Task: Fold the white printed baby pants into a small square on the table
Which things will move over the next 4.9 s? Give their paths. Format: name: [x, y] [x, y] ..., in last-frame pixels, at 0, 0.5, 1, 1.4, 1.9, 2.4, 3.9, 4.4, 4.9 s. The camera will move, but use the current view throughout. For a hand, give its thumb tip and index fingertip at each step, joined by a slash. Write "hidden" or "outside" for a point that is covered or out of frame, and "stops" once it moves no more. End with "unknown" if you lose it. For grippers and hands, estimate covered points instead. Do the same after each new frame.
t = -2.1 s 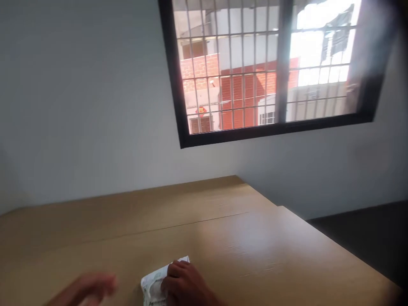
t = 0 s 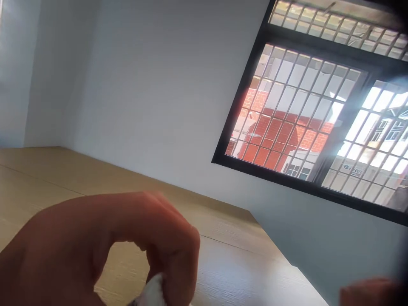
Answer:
white printed baby pants: [187, 284] [190, 286] outside [175, 300] [177, 274] [181, 266] [170, 257] [179, 258] [184, 259]

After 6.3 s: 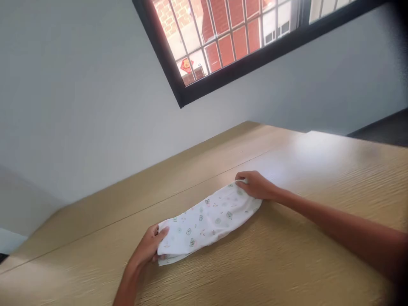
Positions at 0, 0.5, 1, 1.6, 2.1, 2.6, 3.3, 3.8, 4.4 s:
white printed baby pants: [207, 221] [194, 224] [195, 226] [193, 224] [188, 225] stops
right hand: [238, 181]/[238, 185] [243, 186]/[244, 190] [240, 185]/[241, 188] [238, 183]/[233, 185] [223, 230]/[209, 220] [219, 242]/[205, 208] [224, 216]/[215, 195] [227, 218]/[217, 213] [233, 209]/[237, 210]

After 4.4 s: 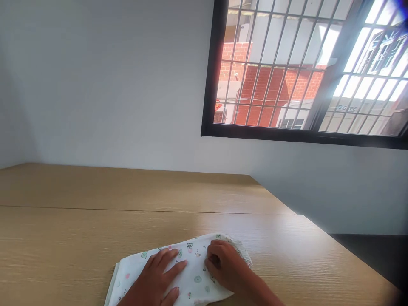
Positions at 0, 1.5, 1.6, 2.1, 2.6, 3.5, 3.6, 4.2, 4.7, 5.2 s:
white printed baby pants: [186, 272] [186, 272] [186, 272] [186, 272] [186, 272] [186, 272] [186, 272] [186, 272] [185, 263] [193, 273]
left hand: [173, 285]/[187, 268] [169, 265]/[174, 243] [172, 272]/[180, 249] [163, 281]/[178, 259] [184, 298]/[196, 263] [184, 288]/[184, 251] [179, 282]/[179, 248] [155, 256]/[152, 233] [155, 283]/[172, 255] [173, 299]/[188, 290]
right hand: [211, 262]/[216, 267] [204, 263]/[206, 235] [203, 264]/[205, 235] [209, 295]/[184, 251] [181, 298]/[178, 256] [185, 289]/[184, 250] [187, 286]/[186, 248] [196, 269]/[196, 236] [212, 243]/[209, 247] outside

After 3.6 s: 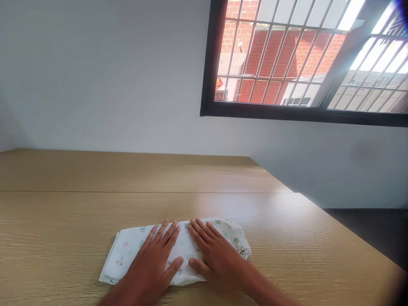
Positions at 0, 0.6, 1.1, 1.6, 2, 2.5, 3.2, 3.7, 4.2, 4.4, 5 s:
white printed baby pants: [180, 251] [180, 251] [188, 244] [196, 257] [190, 257] [176, 246] [171, 254] [178, 247] [180, 239] [176, 235] [178, 243]
left hand: [182, 255]/[181, 226] [158, 233]/[154, 213] [159, 257]/[174, 233] [176, 270]/[191, 263] [174, 265]/[190, 259] [167, 254]/[173, 231] [169, 248]/[172, 248] [171, 265]/[185, 276] [173, 245]/[175, 250] [165, 237]/[168, 241] [154, 240]/[173, 230]
right hand: [189, 259]/[188, 226] [198, 245]/[198, 215] [213, 222]/[210, 225] outside outside outside/[168, 289] outside [199, 274]/[202, 281] [198, 264]/[185, 250] [192, 281]/[178, 266] [197, 253]/[203, 263]

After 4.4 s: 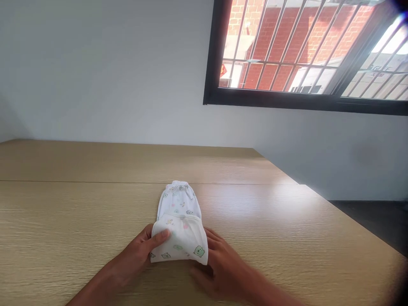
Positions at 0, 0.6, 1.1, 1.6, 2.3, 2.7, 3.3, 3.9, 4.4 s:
white printed baby pants: [180, 226] [182, 235] [186, 253] [187, 255] stops
left hand: [169, 228]/[172, 232] [157, 231]/[176, 221] [170, 230]/[179, 208] [177, 225]/[176, 213] [165, 237]/[174, 213] [163, 227]/[170, 216] [191, 270]/[205, 251] [193, 272]/[193, 225] [196, 279]/[194, 226]
right hand: [197, 270]/[182, 256] [202, 244]/[207, 254] [198, 257]/[190, 248] [199, 251]/[192, 223] [204, 238]/[196, 236] [201, 240]/[195, 235] [201, 239]/[193, 238] [201, 238]/[194, 229] [195, 267]/[183, 229]

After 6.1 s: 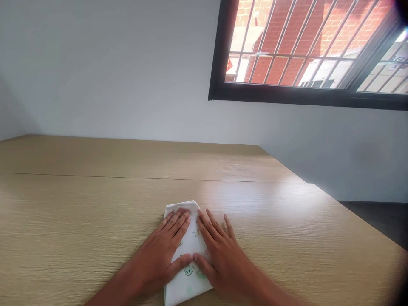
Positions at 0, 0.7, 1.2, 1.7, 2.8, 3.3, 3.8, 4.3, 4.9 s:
white printed baby pants: [191, 252] [191, 252] [191, 252] [195, 240] [191, 225] [192, 220] [194, 225] [197, 236] [198, 242]
left hand: [192, 255]/[193, 217] [187, 250]/[195, 220] [188, 252]/[189, 213] [179, 278]/[196, 239] [182, 246]/[186, 250] [177, 222]/[178, 229] [180, 227]/[182, 226] [182, 225]/[184, 232] [181, 224]/[178, 233]
right hand: [196, 253]/[196, 217] [191, 282]/[188, 222] [194, 258]/[196, 216] [197, 287]/[190, 239] [197, 261]/[203, 254] [211, 242]/[196, 233] [208, 221]/[207, 229] [209, 217]/[212, 226] [211, 220]/[208, 222]

